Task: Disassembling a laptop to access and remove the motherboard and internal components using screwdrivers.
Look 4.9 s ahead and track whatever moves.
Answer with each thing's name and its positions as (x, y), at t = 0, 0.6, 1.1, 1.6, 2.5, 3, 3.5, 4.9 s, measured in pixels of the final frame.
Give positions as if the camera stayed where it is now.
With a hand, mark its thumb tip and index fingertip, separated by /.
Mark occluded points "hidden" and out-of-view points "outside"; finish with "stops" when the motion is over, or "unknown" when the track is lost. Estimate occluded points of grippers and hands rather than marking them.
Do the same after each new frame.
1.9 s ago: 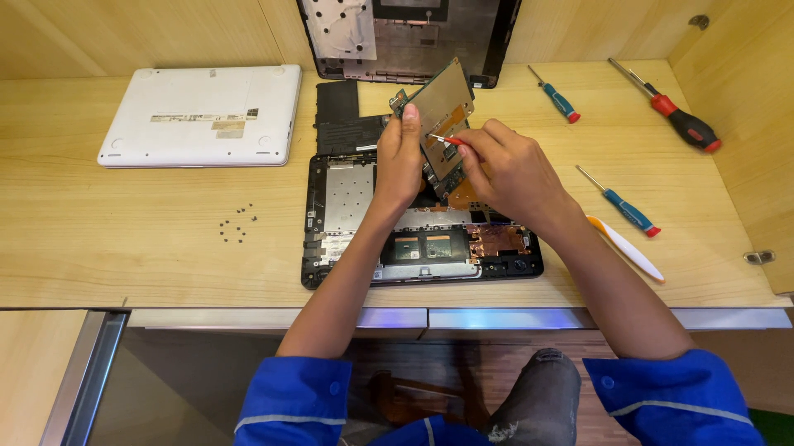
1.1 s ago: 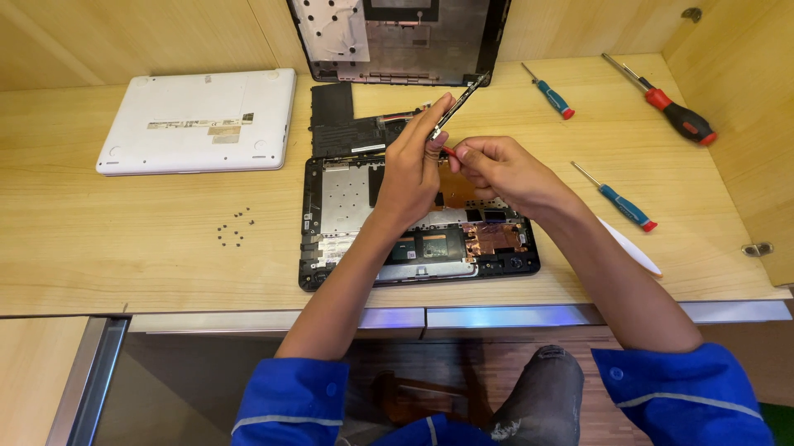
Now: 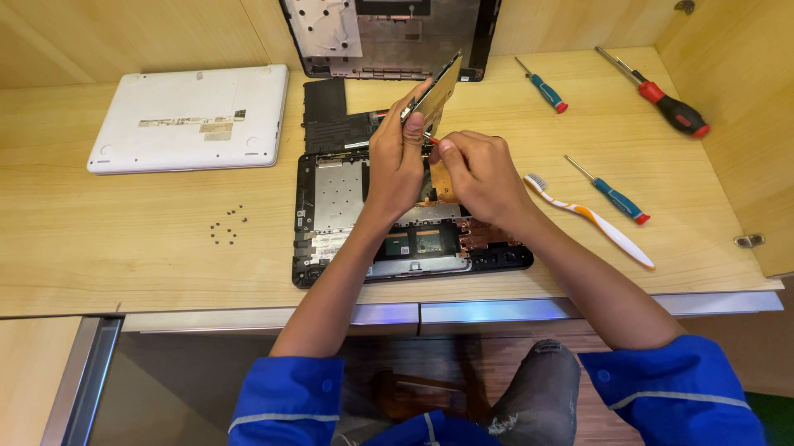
green motherboard: (428, 90) (443, 102) (434, 92) (436, 90) (442, 94) (441, 92) (443, 90) (435, 88)
thin red precision screwdriver: (434, 141) (439, 144) (438, 141) (444, 146) (448, 147) (450, 151) (454, 146) (451, 141)
left hand: (415, 114)/(429, 83) (404, 130)/(446, 86) (408, 115)/(434, 84) (416, 118)/(439, 84) (419, 122)/(443, 87) (418, 115)/(440, 85) (416, 115)/(438, 82) (412, 116)/(426, 99)
right hand: (445, 142)/(434, 164) (443, 148)/(445, 167) (448, 140)/(444, 158) (443, 145)/(446, 154) (442, 149)/(458, 153) (442, 151)/(457, 157) (448, 145)/(453, 156) (446, 140)/(449, 134)

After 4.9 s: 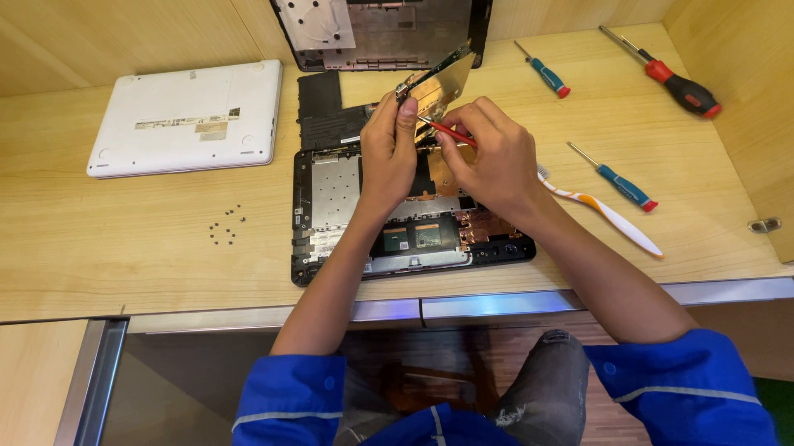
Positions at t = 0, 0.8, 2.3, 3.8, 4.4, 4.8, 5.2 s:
left hand: (406, 107)/(420, 89) (404, 109)/(424, 103) (414, 105)/(435, 94) (413, 97)/(439, 91) (413, 97)/(439, 93) (419, 100)/(444, 89) (416, 101)/(439, 83)
right hand: (441, 131)/(444, 124) (441, 133)/(444, 128) (445, 140)/(445, 146) (441, 134)/(444, 129) (440, 135)/(444, 141) (444, 132)/(446, 141) (454, 124)/(454, 152)

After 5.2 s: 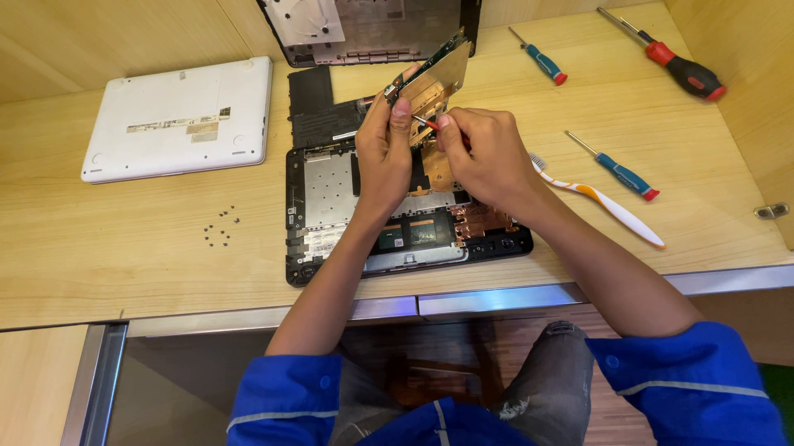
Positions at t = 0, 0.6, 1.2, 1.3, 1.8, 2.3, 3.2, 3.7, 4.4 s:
green motherboard: (423, 69) (426, 64) (397, 60) (392, 54) (384, 52) (387, 53) stops
metal heat shield plate with copper strip: (434, 89) (437, 92) (413, 92) (409, 91) stops
thin red precision screwdriver: (433, 125) (442, 132) (457, 113) (477, 104) (532, 72) (564, 61) (557, 1) (565, 56) (607, 38)
short teal screwdriver with red cap: (542, 61) (542, 61) (542, 61) (542, 61) (542, 61) (542, 61) (542, 61) (508, 57) (567, 54)
small metal bracket: hidden hidden hidden (455, 78) (522, 58) hidden hidden hidden hidden
left hand: (399, 94)/(424, 75) (392, 101)/(411, 79) (372, 94)/(384, 121) (367, 92)/(381, 119) (362, 91)/(380, 116) (366, 93)/(377, 123) (367, 93)/(383, 117) (367, 92)/(387, 109) (366, 92)/(385, 110)
right hand: (444, 116)/(444, 145) (429, 130)/(441, 132) (448, 111)/(454, 116) (464, 98)/(464, 95) (518, 68)/(507, 50) (527, 35)/(535, 56) (542, 8)/(535, 15) (532, 65)/(556, 63) (587, 44)/(588, 49)

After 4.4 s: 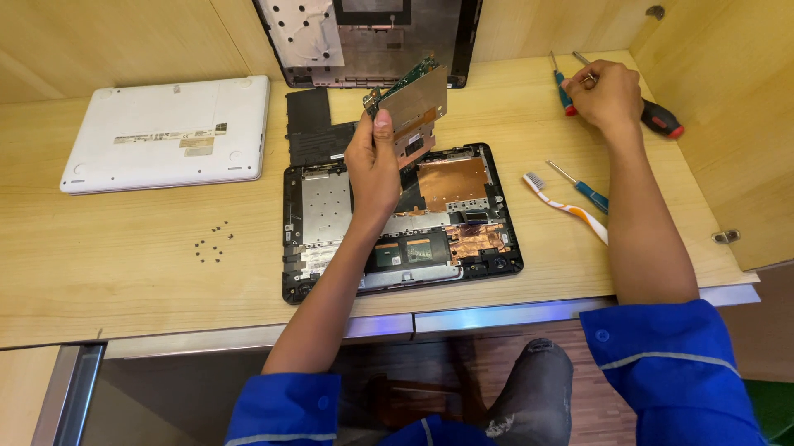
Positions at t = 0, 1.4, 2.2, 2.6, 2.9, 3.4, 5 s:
green motherboard: (407, 84) (364, 134) (402, 138) (402, 146) (401, 148) (400, 147) (396, 143)
metal heat shield plate with copper strip: (417, 115) (391, 117) (416, 127) (414, 133) (420, 136) (499, 92) (488, 100)
thin red precision screwdriver: (589, 78) hidden (476, 117) (460, 129) (471, 128) (512, 138) (527, 109)
short teal screwdriver with red cap: (563, 92) (546, 94) (546, 94) (546, 94) (546, 94) hidden hidden
left hand: (382, 116)/(398, 134) (349, 109)/(364, 137) (376, 110)/(394, 127) (383, 113)/(392, 136) (383, 112)/(397, 123) (393, 123)/(398, 125) (387, 115)/(379, 105)
right hand: (572, 83)/(573, 87) (704, 318)/(704, 248) (437, 119)/(452, 89) (425, 135)/(447, 92) (430, 131)/(456, 99) (532, 75)/(531, 86) (506, 85)/(512, 83)

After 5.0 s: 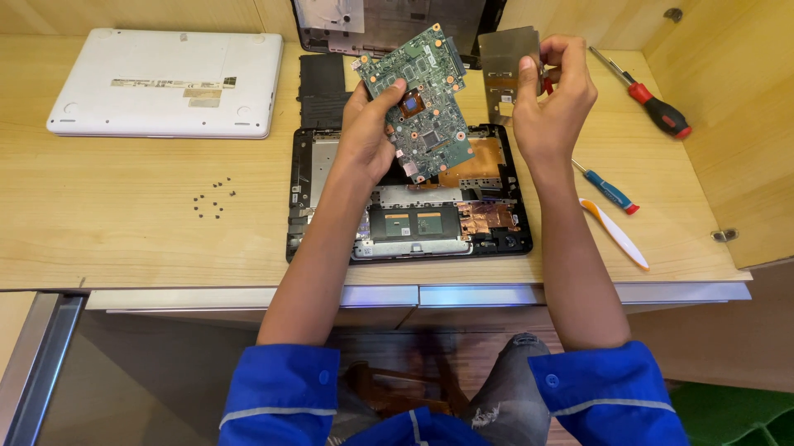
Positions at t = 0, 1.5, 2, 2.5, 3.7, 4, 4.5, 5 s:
green motherboard: (416, 107) (106, 200) stops
metal heat shield plate with copper strip: (510, 74) hidden hidden (254, 155) (88, 234) (62, 236) stops
thin red precision screwdriver: (548, 87) hidden hidden hidden hidden hidden (533, 128) (516, 125)
small black insulating sheet: hidden (5, 219) (1, 240) stops
left hand: (404, 82)/(395, 74) outside outside outside (11, 233)/(25, 235) (250, 175)/(249, 177) (412, 155)/(406, 129) (380, 124)/(381, 106)

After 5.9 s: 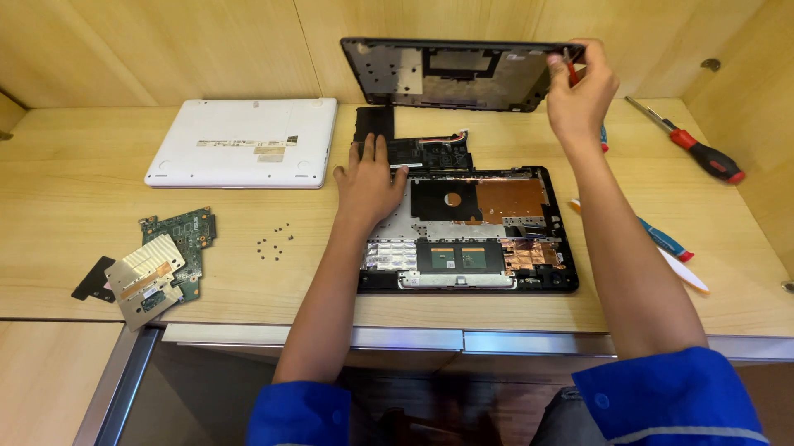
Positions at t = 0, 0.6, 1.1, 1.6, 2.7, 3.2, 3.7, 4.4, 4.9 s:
thin red precision screwdriver: (572, 72) (557, 21) (524, 84) (542, 93) (514, 112) (505, 123) (501, 131) (460, 159) (471, 152)
black laptop bottom cover: (457, 74) (449, 52) (447, 49) (451, 76) stops
left hand: (403, 163)/(381, 135) (418, 182)/(379, 173) (418, 181)/(381, 169) (411, 179)/(378, 167) unknown
right hand: (553, 55)/(560, 53) (540, 25)/(556, 25) (537, 72)/(554, 43) (533, 100)/(540, 85) (530, 124)/(513, 103) (520, 131)/(504, 116) (511, 137)/(499, 126) (472, 164)/(459, 154) (476, 157)/(471, 153)

